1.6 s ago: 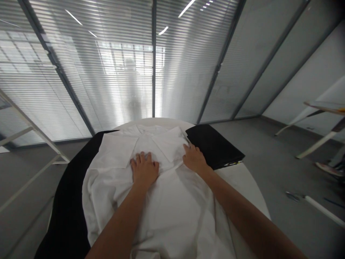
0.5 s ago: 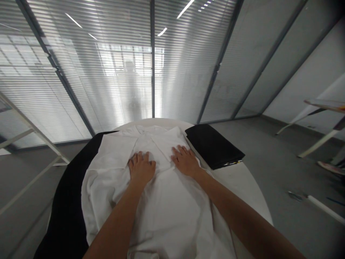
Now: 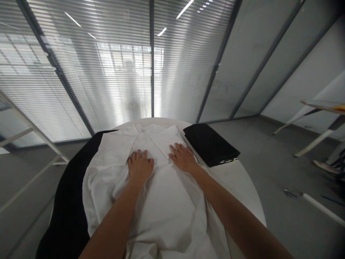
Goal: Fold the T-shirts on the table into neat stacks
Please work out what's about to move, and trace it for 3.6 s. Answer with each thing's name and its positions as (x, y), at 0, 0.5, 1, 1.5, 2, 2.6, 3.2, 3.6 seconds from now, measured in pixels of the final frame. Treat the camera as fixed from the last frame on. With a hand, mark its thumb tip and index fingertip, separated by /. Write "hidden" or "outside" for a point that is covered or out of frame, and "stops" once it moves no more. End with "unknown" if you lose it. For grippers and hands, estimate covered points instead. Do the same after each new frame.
white T-shirt: (154, 189) (157, 190) (158, 191) (157, 194) (156, 193) (154, 191) (151, 185) (150, 182)
right hand: (171, 155)/(171, 146) (173, 154)/(172, 148) (186, 148)/(181, 148) (180, 156)/(177, 149) (182, 154)/(183, 150) (182, 150)/(178, 144) (172, 162)/(163, 155) (179, 161)/(177, 158)

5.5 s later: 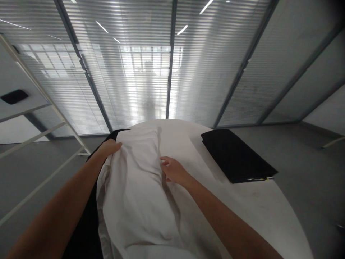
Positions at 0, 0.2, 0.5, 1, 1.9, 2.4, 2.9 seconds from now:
white T-shirt: (140, 193) (141, 193) (141, 193) (146, 194) (148, 194) (170, 193) (171, 195)
right hand: (162, 167)/(158, 159) (157, 171)/(152, 162) (156, 170)/(153, 170) (161, 163)/(157, 160) (165, 170)/(158, 154) (192, 154)/(182, 146) (183, 159)/(176, 154)

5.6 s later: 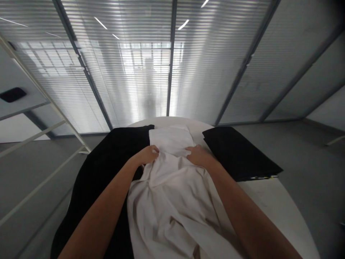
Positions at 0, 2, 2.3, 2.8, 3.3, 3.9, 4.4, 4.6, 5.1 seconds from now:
white T-shirt: (175, 191) (176, 189) (179, 186) (179, 185) (176, 183) (185, 208) (183, 219) (183, 224) (185, 238)
left hand: (156, 155)/(159, 153) (153, 157)/(155, 147) (156, 151)/(156, 141) (167, 171)/(172, 164) outside outside (151, 256)/(162, 237) (186, 242)/(184, 194) (164, 234)/(165, 224)
right hand: (189, 156)/(185, 151) (190, 149)/(188, 142) (190, 145)/(194, 138) (197, 185)/(194, 180) outside/(202, 212) (275, 224)/(252, 194) (248, 254)/(238, 238) outside outside

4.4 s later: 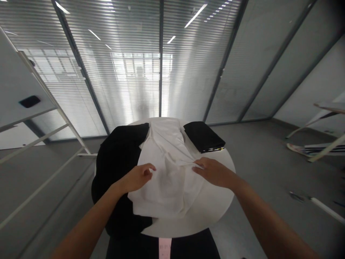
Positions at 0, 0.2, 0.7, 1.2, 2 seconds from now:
left hand: (151, 175)/(157, 172) (168, 170)/(168, 154) (157, 163)/(158, 162) (138, 170)/(142, 171) (143, 182)/(145, 181)
right hand: (193, 167)/(193, 168) (191, 169)/(187, 169) (184, 187)/(173, 175) (157, 207)/(148, 202) (186, 196)/(189, 186)

